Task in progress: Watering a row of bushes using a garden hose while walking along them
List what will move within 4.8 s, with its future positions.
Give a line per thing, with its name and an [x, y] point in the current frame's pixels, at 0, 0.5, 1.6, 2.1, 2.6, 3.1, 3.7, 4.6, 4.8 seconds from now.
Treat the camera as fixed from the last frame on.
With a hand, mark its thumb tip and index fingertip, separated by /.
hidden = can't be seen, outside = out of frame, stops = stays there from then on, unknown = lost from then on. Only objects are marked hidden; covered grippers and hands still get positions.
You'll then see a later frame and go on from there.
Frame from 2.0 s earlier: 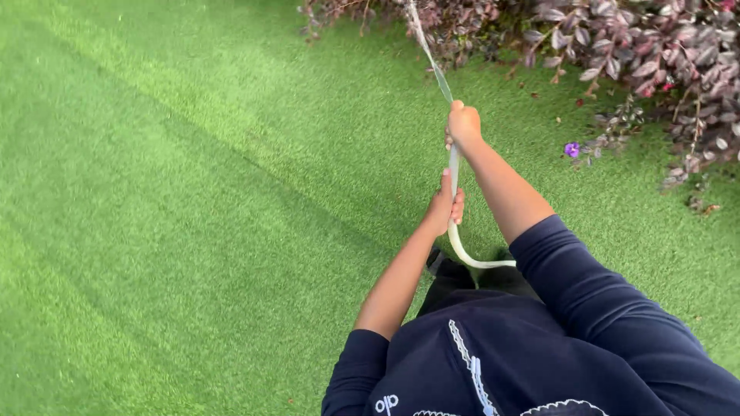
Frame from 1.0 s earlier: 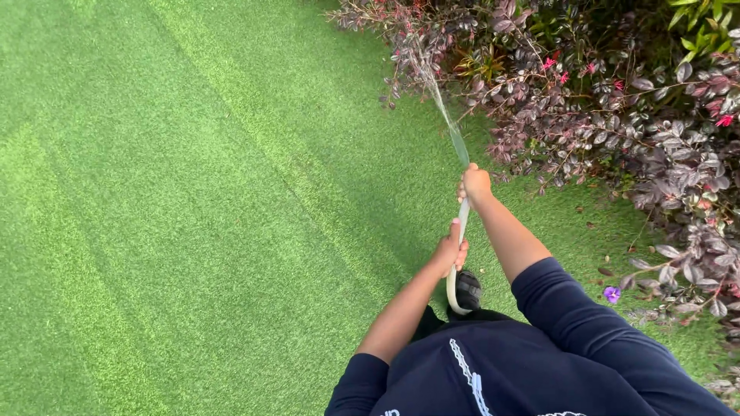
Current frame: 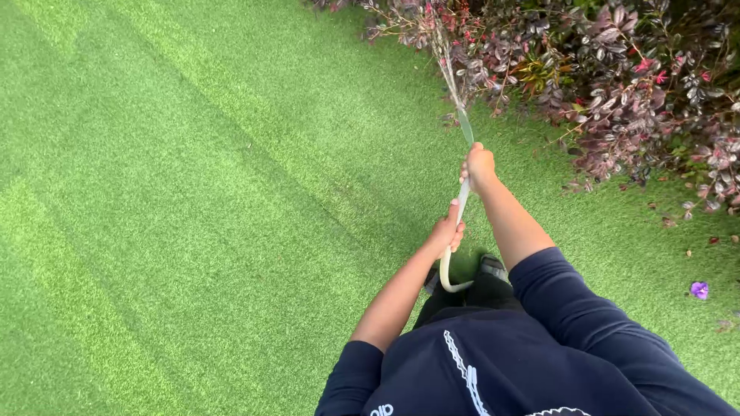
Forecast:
white garden hose: [460, 210] [448, 149] [355, 66] [293, 25] outside outside outside [286, 9] [310, 31]
left hand: [454, 202]/[461, 229] [443, 138]/[449, 167] [345, 50]/[351, 75] [284, 8]/[292, 38] outside outside outside outside/[273, 16] [307, 18]/[294, 40]
right hand: [477, 146]/[465, 158] [465, 84]/[454, 96] [375, 15]/[363, 27] outside outside outside outside outside [353, 6]/[342, 8]

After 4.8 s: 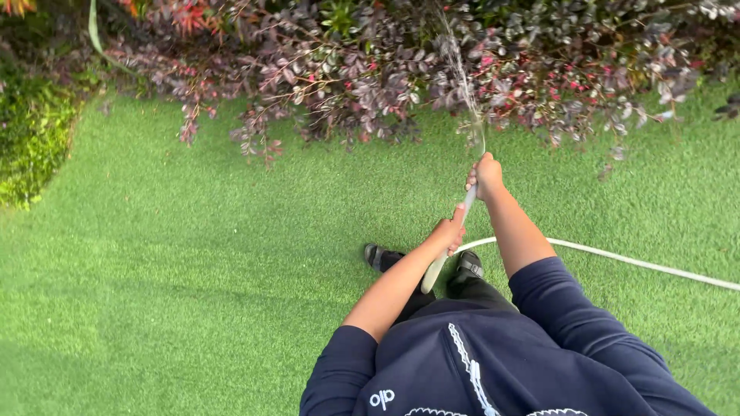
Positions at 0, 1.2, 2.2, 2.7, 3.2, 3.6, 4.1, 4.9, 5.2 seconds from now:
white garden hose: [465, 213] [498, 261] [525, 248] [407, 239] [287, 251] [245, 227] [224, 171] [203, 150] [163, 169]
left hand: [462, 207]/[463, 236] [498, 258]/[493, 285] [523, 245]/[515, 276] [399, 236]/[411, 262] [266, 249]/[285, 272] [229, 225]/[253, 243] [211, 168]/[233, 184] [187, 145]/[205, 165] [141, 166]/[159, 182]
right hand: [484, 157]/[474, 166] [526, 213]/[512, 221] [562, 202]/[545, 207] [413, 174]/[403, 188] [280, 179]/[275, 196] [220, 170]/[220, 184] [202, 120]/[200, 134] [194, 96]/[191, 109] [154, 117]/[154, 132]

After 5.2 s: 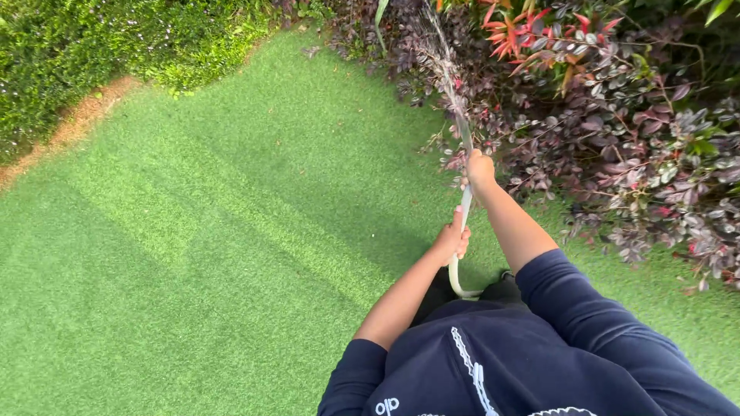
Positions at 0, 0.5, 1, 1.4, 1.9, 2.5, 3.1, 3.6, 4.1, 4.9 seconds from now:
white garden hose: [464, 216] [448, 205] [517, 223] [587, 269] [678, 345] [631, 351] [471, 278] [416, 250] [418, 186] [429, 131]
left hand: [457, 209]/[466, 236] [442, 194]/[448, 224] [518, 213]/[509, 244] [589, 262]/[565, 287] [690, 347]/[651, 363] [633, 351]/[607, 373] [468, 273]/[464, 302] [411, 241]/[415, 271] [413, 178]/[420, 208] [423, 120]/[433, 147]
right hand: [474, 152]/[463, 166] [464, 142]/[452, 153] [563, 171]/[546, 176] [657, 236]/[639, 235] outside/[739, 323] [692, 325]/[673, 322] [508, 218]/[493, 226] [439, 187]/[426, 200] [431, 120]/[422, 131] [438, 65]/[428, 77]

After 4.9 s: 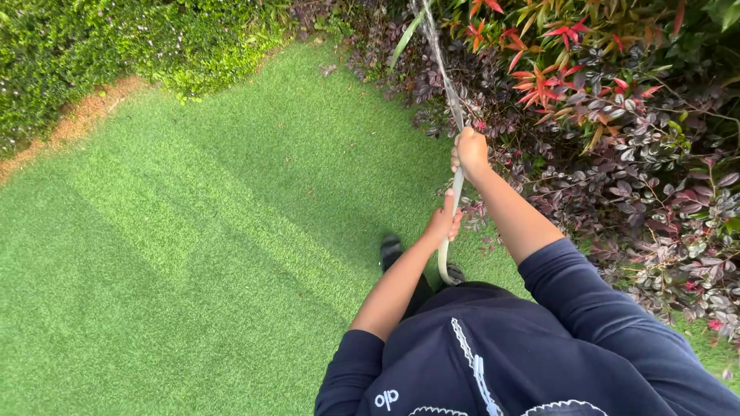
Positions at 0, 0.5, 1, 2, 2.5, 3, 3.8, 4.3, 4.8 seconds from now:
white garden hose: [454, 201] [395, 172] [336, 148] [341, 147] [402, 175] [461, 228] [435, 321] outside outside
left hand: [449, 191]/[458, 220] [387, 164]/[396, 192] [325, 139]/[336, 164] [330, 136]/[339, 162] [398, 170]/[400, 199] [462, 222]/[451, 250] [435, 317]/[413, 334] outside outside
right hand: [466, 133]/[455, 145] [403, 112]/[393, 126] [338, 90]/[331, 105] [346, 90]/[339, 102] [420, 119]/[409, 129] [503, 179]/[488, 184] [493, 303]/[481, 299] outside/[564, 412] outside

